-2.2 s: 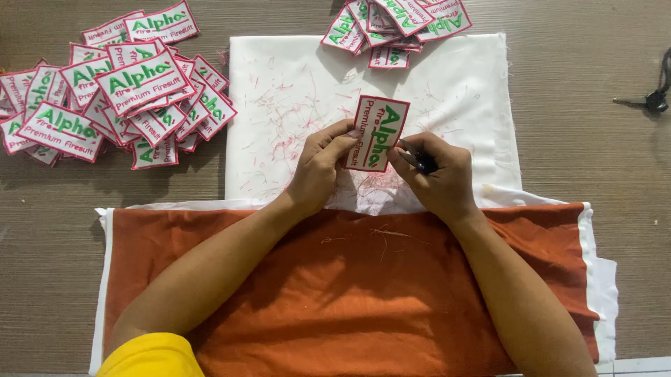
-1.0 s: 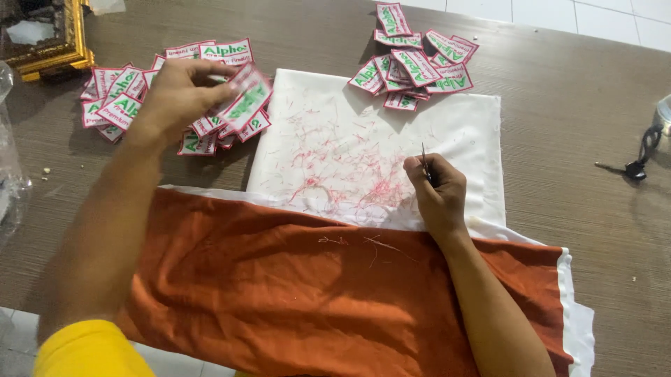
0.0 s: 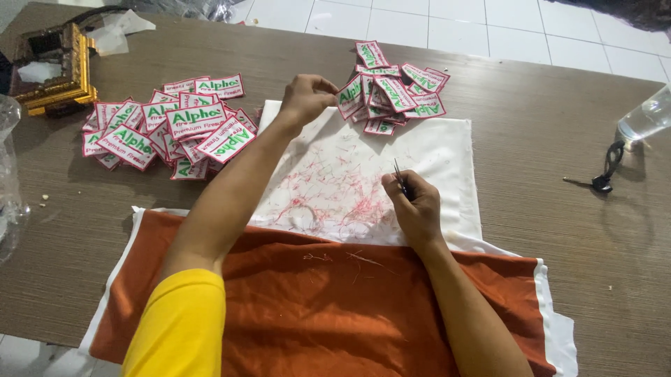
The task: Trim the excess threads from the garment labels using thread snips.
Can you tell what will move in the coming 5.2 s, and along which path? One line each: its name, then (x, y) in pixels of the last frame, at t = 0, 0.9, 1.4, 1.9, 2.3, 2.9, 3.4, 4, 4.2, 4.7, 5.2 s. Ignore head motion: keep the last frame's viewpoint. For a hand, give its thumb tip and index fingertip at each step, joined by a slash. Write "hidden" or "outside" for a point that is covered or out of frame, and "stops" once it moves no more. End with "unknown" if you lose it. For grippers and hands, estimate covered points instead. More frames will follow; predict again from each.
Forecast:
red-edged Alpha garment label: (351, 96) (378, 155) (373, 165) (352, 160) (345, 165) (341, 169) (344, 175) (350, 180) (348, 174) (356, 178) (358, 185)
black thread snips: (403, 181) (418, 166) (413, 171) (436, 164) (399, 177) (392, 184) (390, 181) (399, 185) (431, 167) (384, 180) (402, 172)
left hand: (336, 101)/(339, 92) (326, 102)/(333, 101) (348, 135)/(328, 103) (353, 161)/(352, 159) (348, 164)/(342, 157) (346, 167)/(347, 146) (352, 172)/(358, 151) (355, 177)/(362, 161) (353, 175)/(359, 159) (361, 179)/(364, 165) (362, 186)/(367, 171)
right hand: (388, 177)/(385, 186) (397, 161)/(394, 165) (392, 162)/(388, 174) (422, 153)/(411, 170) (386, 173)/(399, 176) (378, 180)/(394, 182) (378, 181)/(392, 179) (376, 182)/(379, 178) (416, 159)/(405, 178) (372, 181)/(387, 173) (396, 173)/(405, 164)

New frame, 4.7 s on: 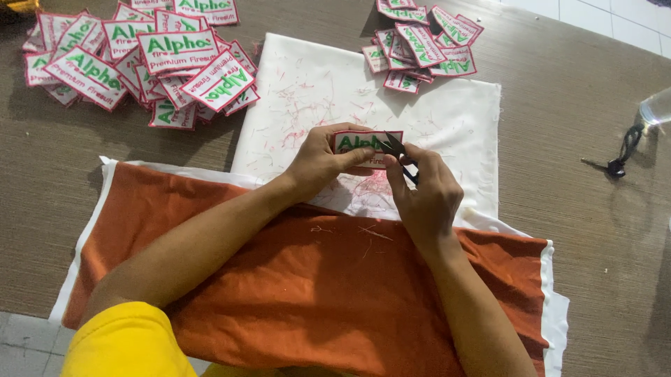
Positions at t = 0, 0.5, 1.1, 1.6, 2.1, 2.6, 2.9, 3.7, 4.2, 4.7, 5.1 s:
red-edged Alpha garment label: (368, 150) (370, 158) (375, 149) (376, 151) (375, 152) (376, 153) (378, 157) (385, 154) (390, 142) stops
black thread snips: (402, 156) (429, 151) (404, 167) (403, 168) (403, 168) (402, 167) (423, 160) (435, 161) (396, 160) stops
left hand: (374, 153)/(378, 135) (375, 161)/(382, 143) (373, 149)/(372, 141) (370, 149)/(377, 148) (370, 150)/(378, 148) (369, 150)/(377, 148) (371, 150)/(378, 149) (373, 151)/(380, 146) (369, 144)/(376, 135) stops
right hand: (388, 156)/(406, 148) (423, 153)/(432, 141) (390, 161)/(406, 159) (386, 161)/(404, 156) (385, 164)/(404, 158) (384, 160)/(402, 156) (417, 150)/(421, 155) (410, 148)/(408, 159) (389, 158)/(405, 153) stops

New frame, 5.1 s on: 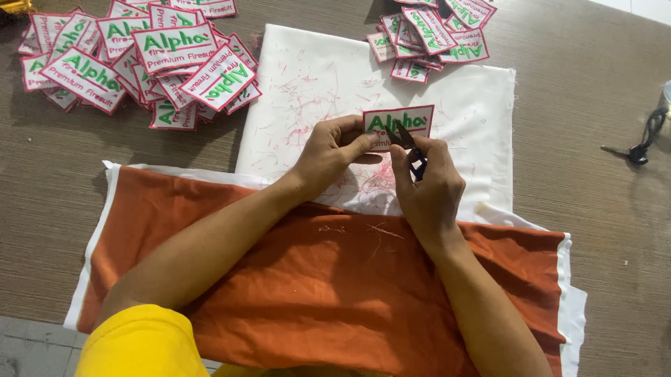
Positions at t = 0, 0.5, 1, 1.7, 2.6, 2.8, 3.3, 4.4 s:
red-edged Alpha garment label: (397, 128) (401, 136) (401, 129) (402, 139) (405, 146) (397, 152) (411, 139) (411, 142)
black thread snips: (411, 148) (409, 152) (434, 153) (414, 159) (453, 148) (443, 154) (456, 146) (421, 153)
left hand: (382, 134)/(388, 125) (382, 140)/(387, 135) (380, 134)/(385, 120) (386, 142)/(387, 115) (389, 153)/(388, 113) (388, 145)/(393, 127) (379, 124)/(383, 114) (384, 139)/(395, 128)
right hand: (396, 147)/(413, 141) (394, 148)/(415, 147) (414, 145)/(433, 142) (393, 157)/(417, 148) (425, 138)/(422, 155) (421, 146)/(417, 160) (436, 132)/(424, 149) (403, 147)/(425, 139)

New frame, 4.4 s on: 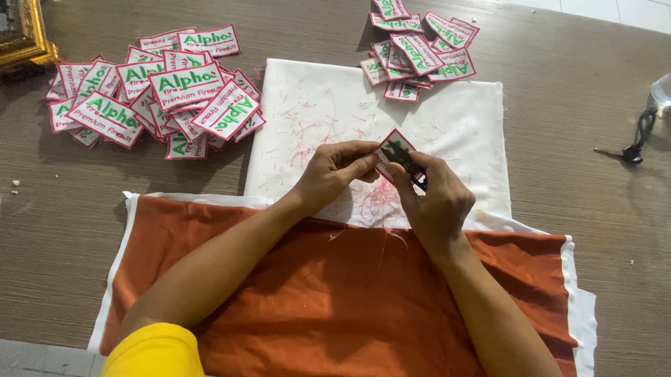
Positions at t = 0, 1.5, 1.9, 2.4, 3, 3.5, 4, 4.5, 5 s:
red-edged Alpha garment label: (399, 157) (398, 165) (397, 165) (387, 164) (387, 162) (388, 170) (386, 182) (385, 182) (380, 178)
black thread snips: (410, 168) (413, 171) (412, 170) (428, 168) (430, 167) (428, 167) (416, 173) (418, 174) (425, 178)
left hand: (374, 156)/(384, 145) (376, 149)/(381, 141) (375, 150)/(381, 144) (350, 124)/(375, 143) (339, 119)/(340, 100) (376, 149)/(376, 138) (378, 160)/(385, 151) stops
right hand: (392, 163)/(413, 154) (397, 168)/(422, 166) (397, 167)/(417, 163) (405, 161)/(407, 168) (412, 162)/(408, 169) (413, 165)/(429, 159) (400, 168)/(412, 169) (400, 167)/(414, 170) (407, 166)/(408, 172)

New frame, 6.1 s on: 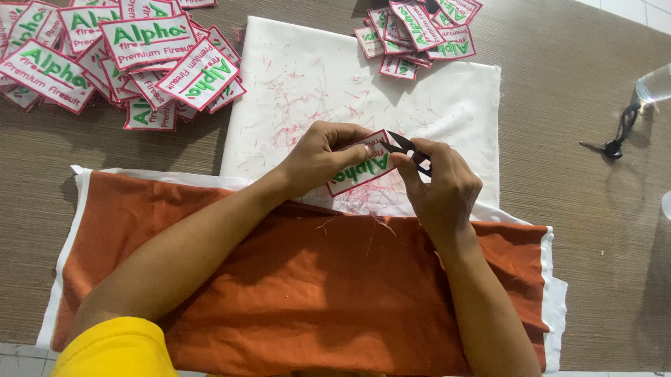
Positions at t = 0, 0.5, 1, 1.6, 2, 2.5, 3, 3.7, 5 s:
black thread snips: (410, 153) (402, 152) (397, 173) (418, 165) (417, 163) (421, 166) (408, 162) (444, 157) (410, 157)
left hand: (373, 148)/(384, 142) (371, 153)/(383, 148) (367, 156)/(378, 156) (373, 148)/(388, 132) (371, 145)/(384, 121) (372, 142)/(384, 118) (372, 149)/(381, 114) (379, 148)/(384, 120) (379, 144)/(387, 127)
right hand: (394, 150)/(414, 141) (398, 154)/(411, 153) (394, 159)/(389, 150) (396, 164)/(417, 155) (398, 160)/(419, 155) (399, 163)/(424, 163) (392, 161)/(414, 160) (427, 128)/(420, 132) (397, 154)/(418, 149)

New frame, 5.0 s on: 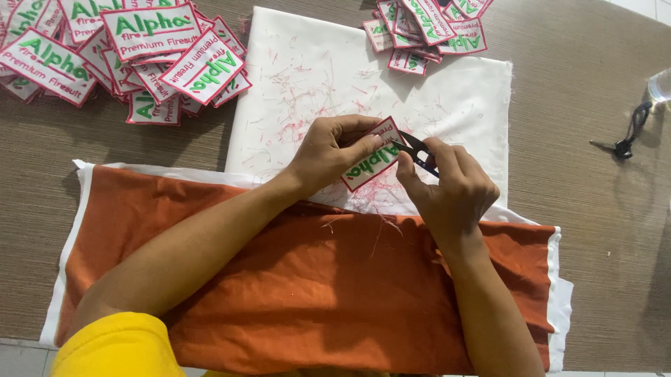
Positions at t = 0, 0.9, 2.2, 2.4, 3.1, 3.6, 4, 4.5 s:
red-edged Alpha garment label: (373, 154) (375, 155) (375, 160) (376, 164) (377, 159) (377, 158) (390, 147) (430, 141)
black thread snips: (417, 152) (418, 160) (413, 173) (398, 175) (418, 157) (428, 159) (448, 149) (496, 139)
left hand: (386, 138)/(394, 121) (385, 142)/(392, 115) (392, 147)/(400, 130) (395, 150)/(404, 133) (388, 147)/(392, 130) (385, 137)/(391, 128) (363, 106)/(377, 95) (355, 118)/(358, 162)
right hand: (404, 149)/(425, 144) (402, 155)/(420, 157) (399, 157)/(402, 147) (411, 160)/(398, 157) (401, 153)/(419, 157) (404, 154)/(405, 159) (426, 146)/(419, 151) (475, 135)/(462, 138)

